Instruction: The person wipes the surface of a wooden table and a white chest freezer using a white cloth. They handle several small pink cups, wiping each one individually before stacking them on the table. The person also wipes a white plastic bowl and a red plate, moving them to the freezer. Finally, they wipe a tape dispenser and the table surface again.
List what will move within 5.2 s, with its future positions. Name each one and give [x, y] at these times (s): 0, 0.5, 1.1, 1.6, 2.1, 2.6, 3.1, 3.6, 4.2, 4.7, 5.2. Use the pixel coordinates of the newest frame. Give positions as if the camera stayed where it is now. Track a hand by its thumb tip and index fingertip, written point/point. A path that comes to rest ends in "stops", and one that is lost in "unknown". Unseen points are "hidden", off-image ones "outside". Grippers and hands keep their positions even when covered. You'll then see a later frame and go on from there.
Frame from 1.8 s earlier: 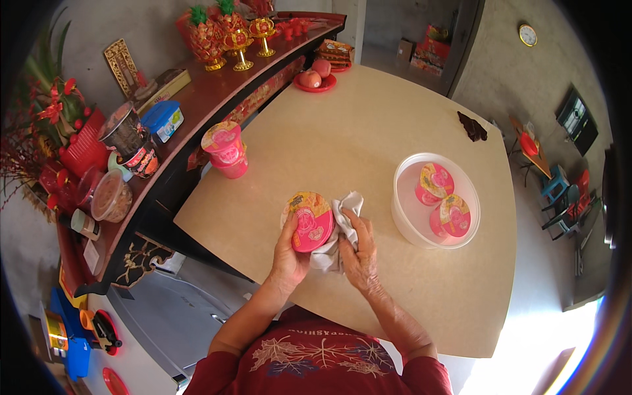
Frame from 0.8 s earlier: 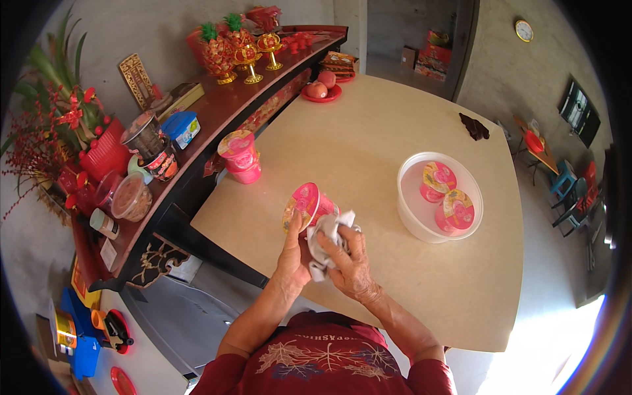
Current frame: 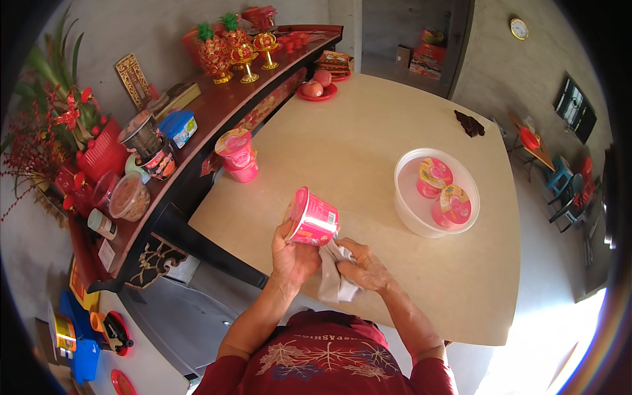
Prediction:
pink instant noodle cup: [312, 218] [310, 220] [254, 184] [231, 130] [227, 131] stops
pink instant noodle cup: [452, 207] [452, 207] [452, 207] [452, 207] [452, 207] [452, 207] [450, 207] [363, 217] [346, 237] [353, 242] [346, 247]
white cloth: [337, 272] [326, 270] [350, 253] [349, 252] [350, 251] [380, 262] [432, 272] [428, 279] [332, 253] [322, 254] [364, 239]
left hand: [289, 219]/[314, 206] [290, 224]/[308, 206] [250, 185]/[242, 169] [230, 126]/[211, 135] [205, 133]/[210, 142] [405, 196]/[402, 171] [434, 227]/[448, 182] [353, 247]/[348, 187] [355, 269]/[341, 233] [353, 267]/[338, 241] [355, 264]/[338, 229]
right hand: [339, 262]/[328, 241] [330, 257]/[321, 242] [355, 255]/[346, 237] [350, 261]/[341, 244] [346, 263]/[338, 244] [379, 280]/[373, 260] [427, 285]/[430, 265] [428, 284]/[429, 267] [342, 257]/[330, 240] [334, 268]/[318, 252] [365, 245]/[359, 226]

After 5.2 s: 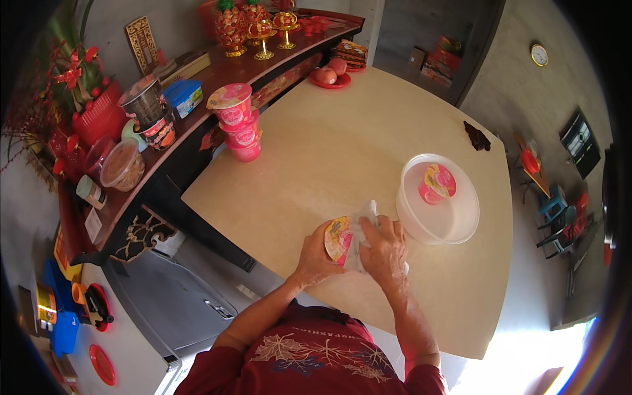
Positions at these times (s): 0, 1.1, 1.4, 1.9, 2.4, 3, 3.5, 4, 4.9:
pink instant noodle cup: [344, 242] [332, 227] [318, 236] [324, 283] [310, 223] [315, 219] [304, 212] [302, 232] [302, 213]
white cloth: [363, 237] [362, 225] [351, 232] [339, 261] [347, 252] [331, 270] [334, 257] [342, 249] [329, 256]
left hand: [350, 260]/[337, 223] [341, 249]/[322, 204] [317, 242]/[324, 219] [317, 293]/[313, 214] [301, 235]/[304, 206] [306, 228]/[293, 192] [301, 233]/[288, 189] [307, 255]/[300, 198] [305, 232]/[282, 189]
right hand: [363, 243]/[360, 222] [366, 232]/[367, 207] [357, 241]/[354, 213] [343, 253]/[328, 240] [348, 231]/[335, 229] [329, 269]/[327, 246] [337, 256]/[336, 229] [339, 252]/[337, 225] [326, 241]/[316, 235]

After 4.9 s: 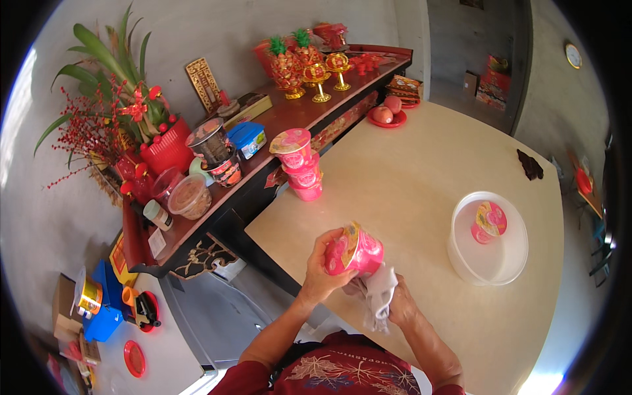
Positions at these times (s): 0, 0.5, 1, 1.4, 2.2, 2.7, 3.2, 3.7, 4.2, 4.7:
pink instant noodle cup: [354, 252] [283, 207] stops
pink instant noodle cup: [489, 222] [489, 222] [489, 222] [489, 222] [485, 203] [397, 280] [408, 277] [401, 282] [412, 276] [398, 277]
white cloth: [376, 293] [394, 289] [396, 292] [424, 313] [490, 311] [458, 300] [383, 280] [409, 257] [373, 281] [424, 275]
left hand: [355, 270]/[338, 229] [297, 219]/[276, 198] [302, 218]/[271, 196] [464, 239]/[462, 202] [487, 231]/[477, 180] [403, 305]/[384, 256] [397, 299]/[392, 272] [406, 307]/[394, 264] [388, 290]/[389, 270] [406, 302]/[393, 259]
right hand: [375, 279]/[367, 273] [399, 295]/[398, 275] [396, 296]/[397, 276] [425, 323]/[426, 302] [490, 321]/[506, 299] [460, 311]/[468, 284] [389, 304]/[381, 281] [415, 263]/[411, 246] [384, 291]/[371, 274] [432, 282]/[429, 262]

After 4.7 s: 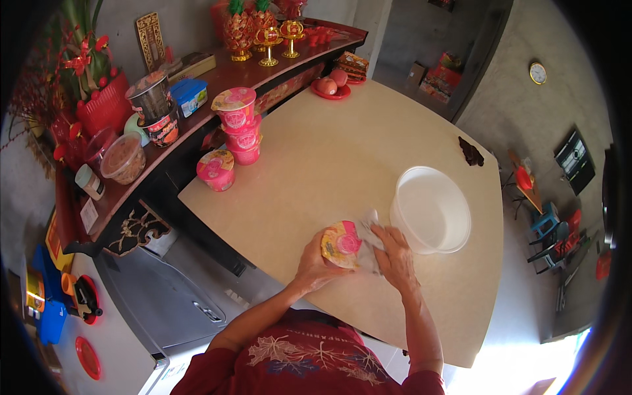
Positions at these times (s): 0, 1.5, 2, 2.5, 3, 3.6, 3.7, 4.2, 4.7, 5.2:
pink instant noodle cup: [342, 245] [304, 248] [307, 251] [321, 217] [303, 208] [298, 209] [301, 211] [298, 227] [252, 193] [210, 155]
white cloth: [369, 243] [328, 241] [324, 220] [345, 233] [336, 212] [344, 223] [326, 234] [322, 283] [330, 262] [325, 256]
left hand: [353, 270]/[335, 227] [296, 232]/[315, 226] [280, 232]/[300, 221] [292, 211]/[309, 202] [282, 195]/[305, 194] [266, 197]/[297, 198] [268, 198]/[296, 196] [275, 214]/[292, 210] [231, 184]/[239, 176] [195, 146]/[197, 153]
right hand: [378, 250]/[375, 230] [342, 264]/[345, 241] [329, 212]/[320, 207] [351, 227]/[347, 215] [342, 205]/[338, 198] [345, 221]/[337, 216] [331, 219]/[321, 214] [325, 278]/[322, 274] [335, 260]/[329, 252] [333, 263]/[330, 248]

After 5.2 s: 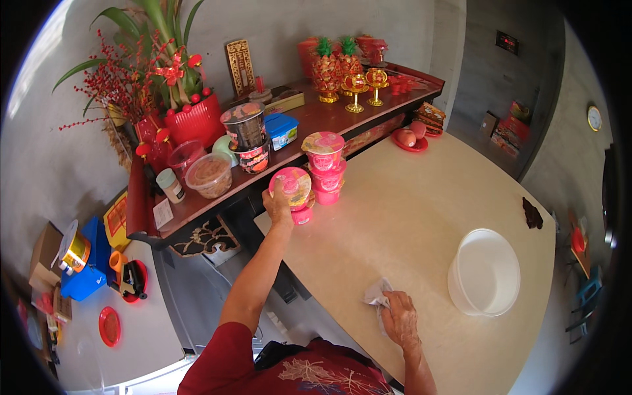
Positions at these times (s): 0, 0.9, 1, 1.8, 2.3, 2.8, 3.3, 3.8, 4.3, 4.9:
white cloth: [380, 301] [414, 322] [431, 329] [464, 283] [488, 256] [431, 311] [420, 283] [460, 258] [464, 272] [472, 266]
white plastic bowl: [484, 273] [484, 273] [484, 273] [478, 288] [470, 285] [455, 279] [454, 277] [471, 285] [464, 281] [465, 290]
left hand: [278, 178]/[278, 184] [459, 265]/[442, 264] [467, 275]/[453, 271] [441, 298]/[438, 257] [430, 281]/[426, 256] [408, 273]/[409, 260] [409, 272]/[409, 257] [431, 290]/[428, 259] [443, 286]/[433, 258] [442, 287]/[435, 256]
right hand: [386, 309]/[386, 295] [418, 342]/[420, 326] [433, 348]/[438, 332] [457, 300]/[462, 292] [479, 271]/[491, 259] [444, 318]/[440, 310] [421, 306]/[413, 294] [461, 280]/[463, 268] [462, 296]/[460, 283] [475, 283]/[471, 268]

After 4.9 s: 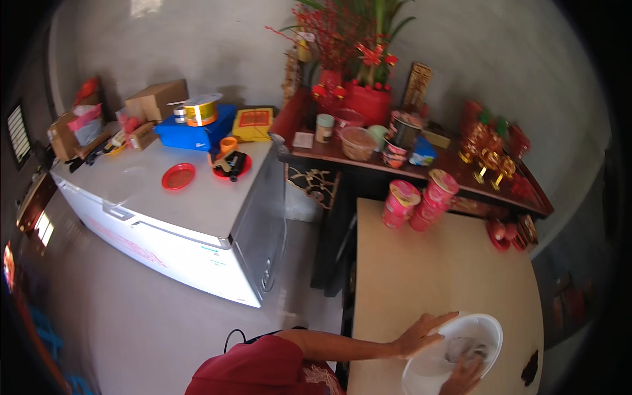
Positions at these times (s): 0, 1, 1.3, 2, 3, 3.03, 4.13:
white cloth: [467, 352] [444, 366] [400, 363] [369, 322] [354, 326] [357, 326] hidden
white plastic bowl: [451, 357] [466, 346] [469, 314] [402, 235] [319, 235] [316, 236] [124, 173]
left hand: [439, 342]/[453, 314] [431, 345]/[453, 316] [425, 329]/[443, 297] [334, 222]/[345, 211] [273, 237]/[290, 235] [270, 238]/[287, 236] [109, 184]/[109, 190]
right hand: [457, 368]/[465, 351] [435, 383]/[441, 368] [417, 379]/[418, 367] [356, 338]/[364, 322] [369, 322]/[357, 316] [374, 319]/[364, 311] [398, 315]/[410, 305]

